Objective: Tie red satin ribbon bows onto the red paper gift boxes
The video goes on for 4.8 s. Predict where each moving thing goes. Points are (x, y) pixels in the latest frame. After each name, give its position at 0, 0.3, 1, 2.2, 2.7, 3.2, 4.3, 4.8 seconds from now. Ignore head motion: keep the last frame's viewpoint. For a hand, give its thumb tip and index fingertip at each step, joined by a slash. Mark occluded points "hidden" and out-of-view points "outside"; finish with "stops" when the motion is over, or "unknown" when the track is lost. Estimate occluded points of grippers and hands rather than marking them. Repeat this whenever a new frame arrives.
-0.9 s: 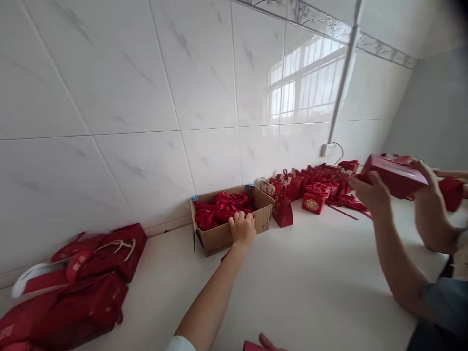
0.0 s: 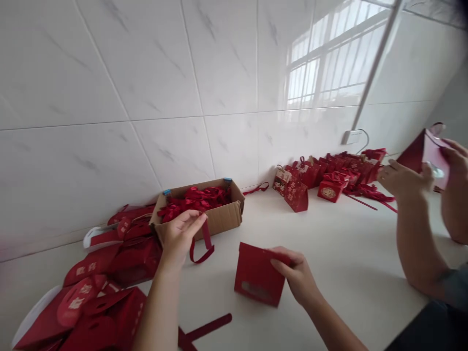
red gift box with window: (260, 275) (239, 245) (237, 232) stops
dark red handle strap: (207, 234) (192, 266) (219, 264) (210, 286) (227, 256) (228, 249) (216, 262) (221, 264)
left hand: (205, 215)/(204, 218) (202, 233)/(206, 241) (223, 246)/(226, 262) (228, 252)/(226, 269) (229, 251)/(240, 253) (225, 254)/(235, 254) (227, 246)/(231, 250) (227, 243)/(224, 253)
right hand: (271, 261)/(265, 259) (245, 230)/(243, 227) (236, 250)/(220, 255) (236, 254)/(227, 271) (235, 253)/(226, 266) (230, 253)/(226, 263) (230, 252)/(228, 261) (230, 250)/(228, 260)

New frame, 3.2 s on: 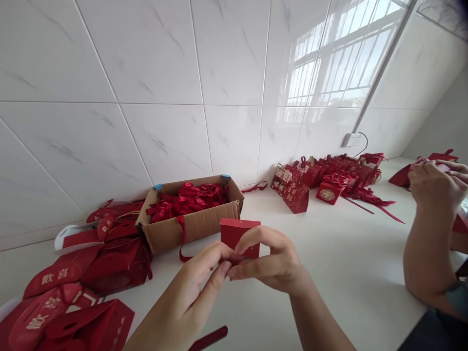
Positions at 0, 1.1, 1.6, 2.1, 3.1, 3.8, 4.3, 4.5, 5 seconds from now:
red gift box with window: (238, 236) (238, 236) (238, 236) (238, 236) (238, 236) (238, 236) (243, 250) (237, 260) (223, 270)
dark red handle strap: (233, 262) (219, 280) (227, 284) (229, 296) (234, 284) (238, 271) (254, 254) (253, 254) (246, 259)
left hand: (230, 269)/(241, 267) (232, 259)/(236, 263) (233, 255)/(229, 266) (235, 255)/(229, 270) (232, 251)/(227, 255) (228, 232)/(230, 229) (230, 238)/(228, 217) (228, 240)/(234, 239) (207, 242)/(219, 243)
right hand: (238, 270)/(231, 281) (238, 269)/(235, 279) (239, 268)/(234, 277) (244, 262)/(237, 278) (240, 272)/(244, 271) (252, 254)/(254, 248) (274, 227)/(277, 222) (273, 234)/(275, 224) (263, 241)/(265, 237)

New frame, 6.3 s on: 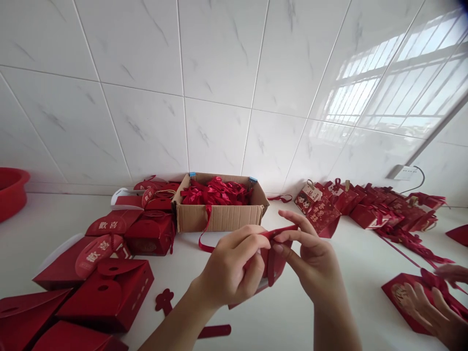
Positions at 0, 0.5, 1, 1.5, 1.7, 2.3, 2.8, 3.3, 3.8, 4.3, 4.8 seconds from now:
red gift box with window: (265, 265) (275, 260) (271, 253) (271, 266) (272, 264) (286, 258) (284, 248) (286, 250) (276, 263) (273, 279) (274, 277)
dark red handle strap: (272, 263) (281, 262) (279, 270) (269, 298) (272, 296) (282, 290) (267, 240) (261, 230) (249, 226) (249, 244) (252, 251)
left hand: (257, 250)/(275, 256) (258, 260)/(275, 271) (277, 248)/(255, 212) (273, 261)/(260, 293) (271, 283)/(265, 300) (275, 254)/(263, 274) (269, 244)/(260, 249) (256, 236)/(254, 239) (237, 216)/(239, 218) (242, 225)/(250, 217) (257, 248)/(268, 237)
right hand: (277, 243)/(275, 242) (282, 243)/(289, 227) (279, 237)/(289, 240) (278, 289)/(293, 290) (268, 304)/(282, 308) (282, 279)/(293, 288) (289, 230)/(297, 233) (288, 229)/(297, 231) (279, 245)/(288, 245) (275, 272)/(285, 269) (274, 270)/(283, 268)

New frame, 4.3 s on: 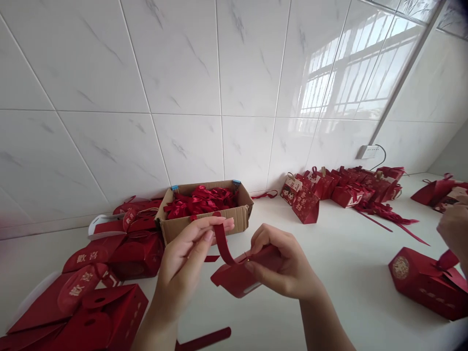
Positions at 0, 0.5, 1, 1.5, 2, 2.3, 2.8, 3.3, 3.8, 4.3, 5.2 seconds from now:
red gift box with window: (246, 273) (246, 271) (256, 261) (249, 261) (248, 255) (245, 254) (253, 254) (259, 253) (253, 249) (233, 268) (236, 262)
dark red handle strap: (224, 247) (229, 252) (231, 255) (231, 254) (233, 249) (235, 249) (238, 252) (235, 252) (243, 250) (251, 244) (240, 236)
left hand: (214, 230)/(223, 221) (234, 248)/(243, 236) (234, 251)/(243, 243) (234, 251)/(244, 245) (233, 247)/(242, 237) (231, 250)/(243, 234) (240, 248)/(252, 247) (248, 246)/(244, 243) (246, 250)/(253, 240) (245, 254)/(251, 250) (239, 243)/(247, 239)
right hand: (252, 266)/(258, 261) (251, 265)/(257, 261) (252, 261)/(256, 257) (252, 259)/(257, 257) (252, 259)/(257, 258) (254, 259)/(257, 262) (255, 252)/(257, 251) (251, 252)/(256, 249) (256, 250)/(266, 252) (256, 257)/(259, 255) (247, 242)/(261, 241)

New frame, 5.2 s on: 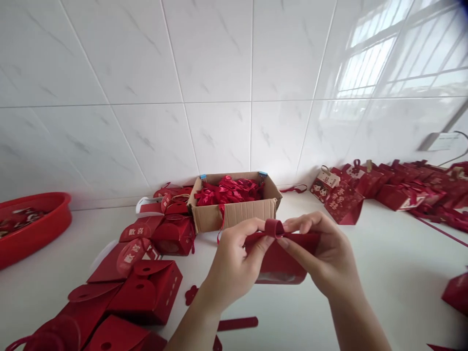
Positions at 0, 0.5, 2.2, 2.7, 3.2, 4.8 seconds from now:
red gift box with window: (282, 259) (264, 250) (316, 186) stops
dark red handle strap: (273, 228) (242, 222) (320, 167) stops
red gift box with gold pattern: (344, 206) (344, 206) (342, 201) (307, 202) (299, 188) (299, 188)
left hand: (276, 236)/(284, 233) (269, 226)/(269, 227) (264, 236)/(257, 209) (259, 235)/(250, 211) (250, 222)/(243, 206) outside
right hand: (285, 237)/(302, 237) (285, 270)/(283, 226) (349, 210)/(355, 208) (311, 212)/(312, 216) (303, 206)/(307, 200) (307, 270)/(301, 257)

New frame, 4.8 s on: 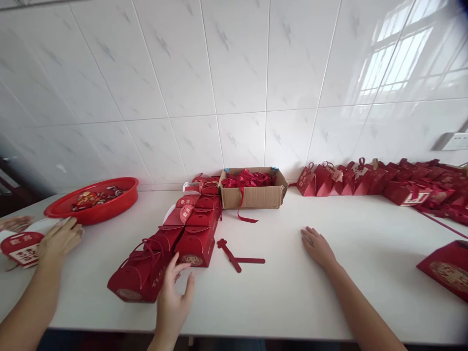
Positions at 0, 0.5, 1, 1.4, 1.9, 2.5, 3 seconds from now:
red gift box with cord handles: (139, 275) (210, 262) (259, 253) (289, 247) (262, 212) stops
red satin ribbon: (240, 212) (240, 212) (240, 212) (240, 212) (240, 212) (242, 195) (251, 194)
right hand: (304, 238)/(301, 231) (304, 238)/(301, 231) (304, 237)/(300, 231) (303, 241)/(300, 231) (311, 228)/(311, 241) (305, 230)/(296, 227) (271, 245)/(258, 210)

